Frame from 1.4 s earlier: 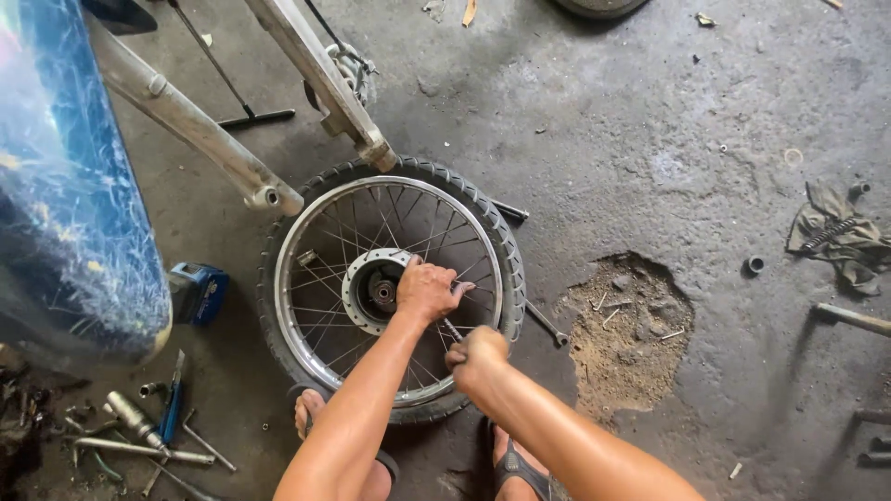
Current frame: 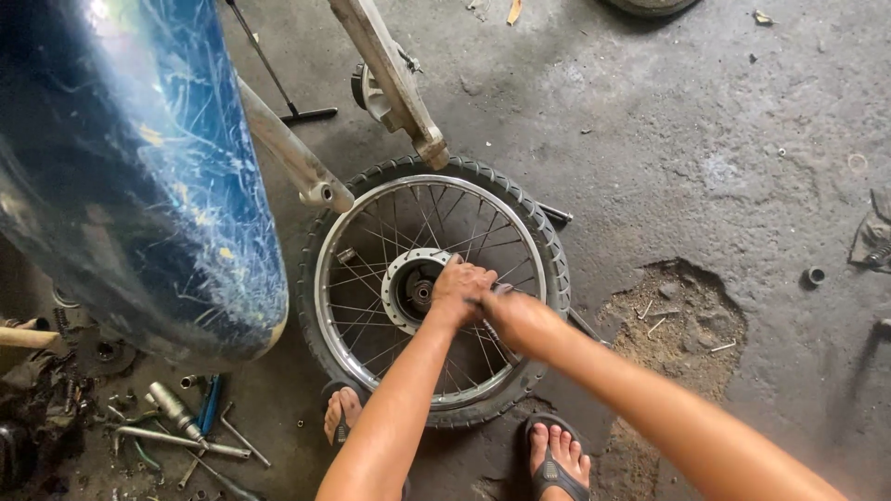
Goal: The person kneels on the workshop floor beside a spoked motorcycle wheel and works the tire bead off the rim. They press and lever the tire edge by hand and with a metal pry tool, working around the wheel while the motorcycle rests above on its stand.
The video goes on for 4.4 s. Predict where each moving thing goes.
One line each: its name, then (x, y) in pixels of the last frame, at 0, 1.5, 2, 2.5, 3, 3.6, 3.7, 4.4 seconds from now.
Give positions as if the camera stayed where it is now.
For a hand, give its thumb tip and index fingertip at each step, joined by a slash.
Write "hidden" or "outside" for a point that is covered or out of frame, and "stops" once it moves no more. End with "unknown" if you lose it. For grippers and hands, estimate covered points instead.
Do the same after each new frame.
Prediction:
spoked motorcycle wheel with tire: (433, 291) (455, 284) (461, 287) (456, 291) (462, 286) (453, 284) (453, 281) (448, 278)
metal tire lever: (487, 309) (607, 350) (600, 349) (571, 344) (576, 337) (576, 382) (578, 391) (562, 387)
metal tire lever: (458, 296) (469, 368) (469, 368) (469, 368) (469, 368) hidden hidden hidden
left hand: (502, 292)/(484, 288) (500, 320)/(506, 294) (480, 315)/(485, 277) (476, 317)/(480, 278) (476, 315)/(484, 277) (531, 367)/(531, 316) (534, 371)/(532, 315) (529, 373)/(523, 319)
right hand: (498, 317)/(485, 300) (595, 381)/(606, 355) (594, 376)/(605, 355) (560, 354)/(560, 359) (556, 348)/(556, 350) (591, 406)/(595, 404) (594, 413)/(593, 406) (573, 400)/(577, 406)

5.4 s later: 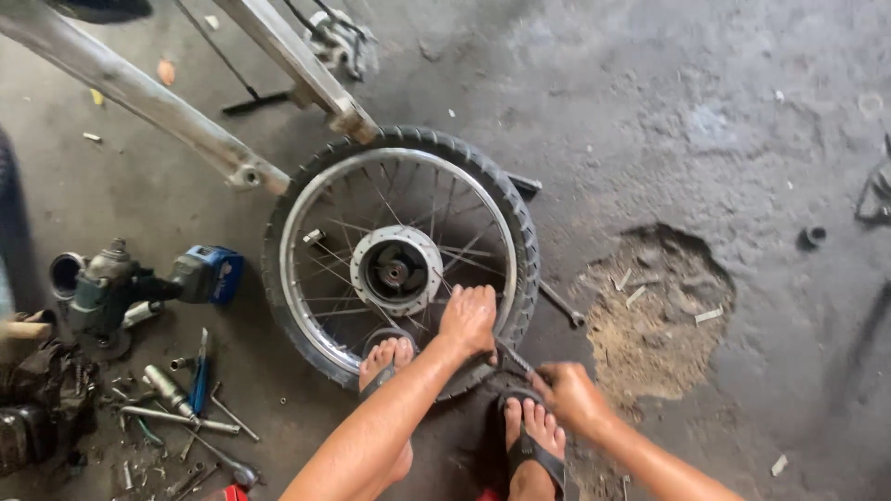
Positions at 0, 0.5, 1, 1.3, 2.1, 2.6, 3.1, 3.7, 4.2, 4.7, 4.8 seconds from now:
spoked motorcycle wheel with tire: (401, 264) (405, 268) (397, 268) (390, 272) (387, 256) (409, 263) (413, 262) (413, 262) (413, 262) (417, 251) (416, 252)
metal tire lever: (526, 369) (526, 372) (515, 370) (498, 384) (429, 314) (562, 291) (567, 318) (605, 330) (605, 330) (602, 343) (607, 353)
metal tire lever: hidden hidden hidden hidden hidden hidden (379, 325) (443, 385) (577, 358) (570, 354) (570, 354)
left hand: (494, 358)/(488, 305) (491, 362)/(487, 305) (490, 366)/(482, 306) (484, 355)/(479, 305) (484, 324)/(480, 294) (498, 358)/(502, 289) (414, 334)/(414, 335) (451, 387)/(463, 375) (537, 323)/(507, 273) (516, 347)/(499, 308) (510, 353)/(494, 312)
right hand: (528, 375)/(535, 377) (527, 383)/(531, 356) (517, 392)/(518, 393) (478, 377)/(480, 379) (405, 301)/(415, 302) (560, 207)/(557, 227) (564, 298)/(584, 282) (565, 366)/(551, 377) (587, 350)/(597, 347) (600, 326)/(616, 322) (609, 329)/(617, 324)

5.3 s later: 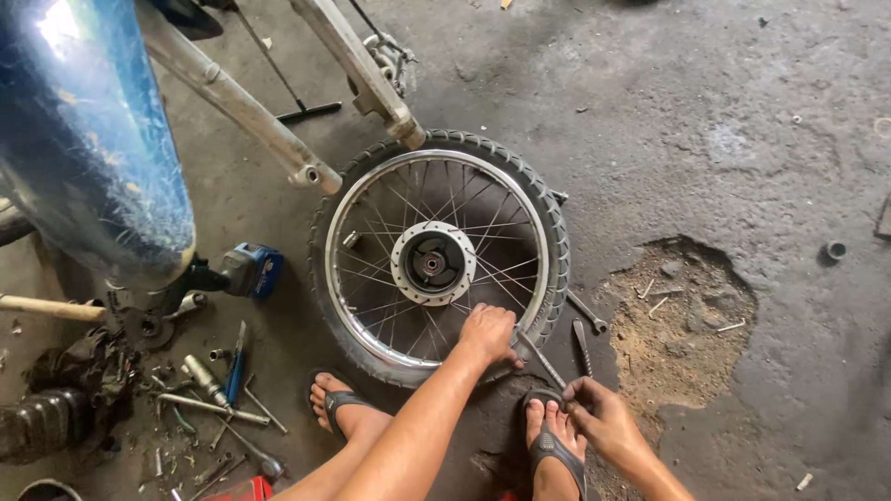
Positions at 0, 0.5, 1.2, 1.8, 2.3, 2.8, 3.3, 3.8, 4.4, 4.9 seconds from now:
metal tire lever: (548, 370) (550, 373) (554, 369) (549, 366) (494, 359) (473, 285) (554, 353) (554, 356) (550, 352) (481, 282)
left hand: (518, 367)/(508, 326) (518, 370)/(501, 342) (522, 367)/(505, 339) (518, 366)/(505, 336) (500, 357)/(497, 333) (503, 387)/(496, 334) (502, 342)/(493, 310) (522, 346)/(504, 291) (522, 347)/(499, 292) (523, 367)/(509, 302)
right hand: (569, 415)/(563, 401) (561, 395)/(562, 381) (567, 394)/(563, 376) (557, 383)/(553, 367) (484, 359)/(494, 356) (451, 251)/(461, 256) (567, 364)/(578, 359) (565, 373)/(566, 355) (559, 369)/(557, 349) (456, 257)/(460, 258)

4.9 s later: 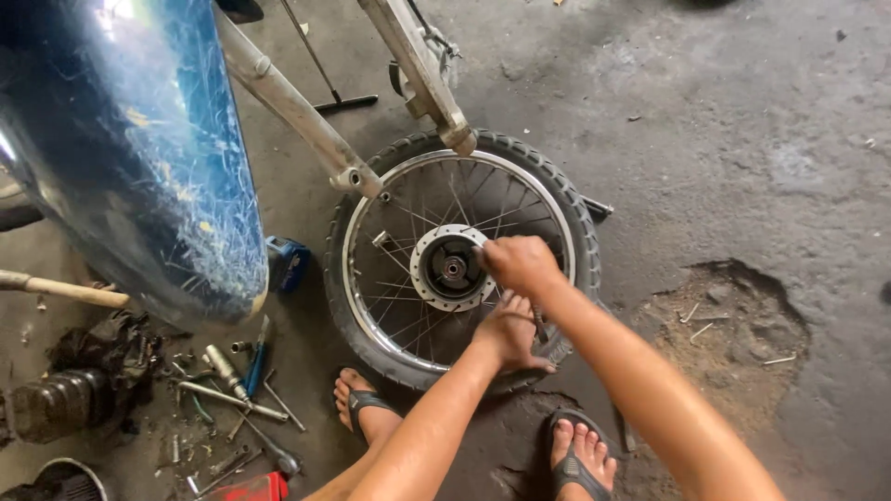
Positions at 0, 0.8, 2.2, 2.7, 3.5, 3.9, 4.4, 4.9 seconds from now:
metal tire lever: (512, 285) (562, 381) (575, 391) (536, 355) (564, 357) (586, 373) (580, 364) (531, 277)
left hand: (549, 375)/(538, 306) (529, 377)/(507, 350) (530, 381)/(512, 344) (534, 401)/(517, 345) (510, 395)/(496, 345) (553, 361)/(534, 319) (552, 360)/(530, 317) (515, 384)/(525, 331)
right hand: (488, 258)/(493, 260) (573, 410)/(574, 388) (592, 419)/(595, 401) (531, 356)/(533, 333) (575, 385)/(576, 359) (600, 402)/(599, 372) (590, 375)/(589, 363) (514, 247)/(530, 256)

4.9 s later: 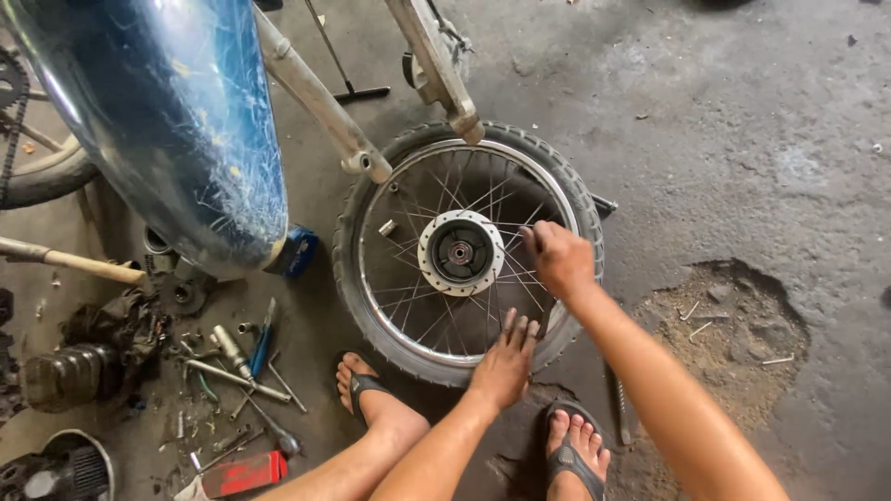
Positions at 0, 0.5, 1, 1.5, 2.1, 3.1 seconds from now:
metal tire lever: (540, 264) (566, 375) (565, 379) (491, 302) (594, 372) (553, 342)
left hand: (519, 373)/(531, 320) (525, 377)/(519, 319) (538, 366)/(533, 321) (540, 387)/(534, 340) (543, 372)/(520, 336) (539, 360)/(523, 340)
right hand: (524, 234)/(540, 244) (583, 393)/(590, 380) (574, 398)/(578, 386) (466, 285)/(486, 289) (611, 388)/(619, 375) (540, 355)/(548, 322)

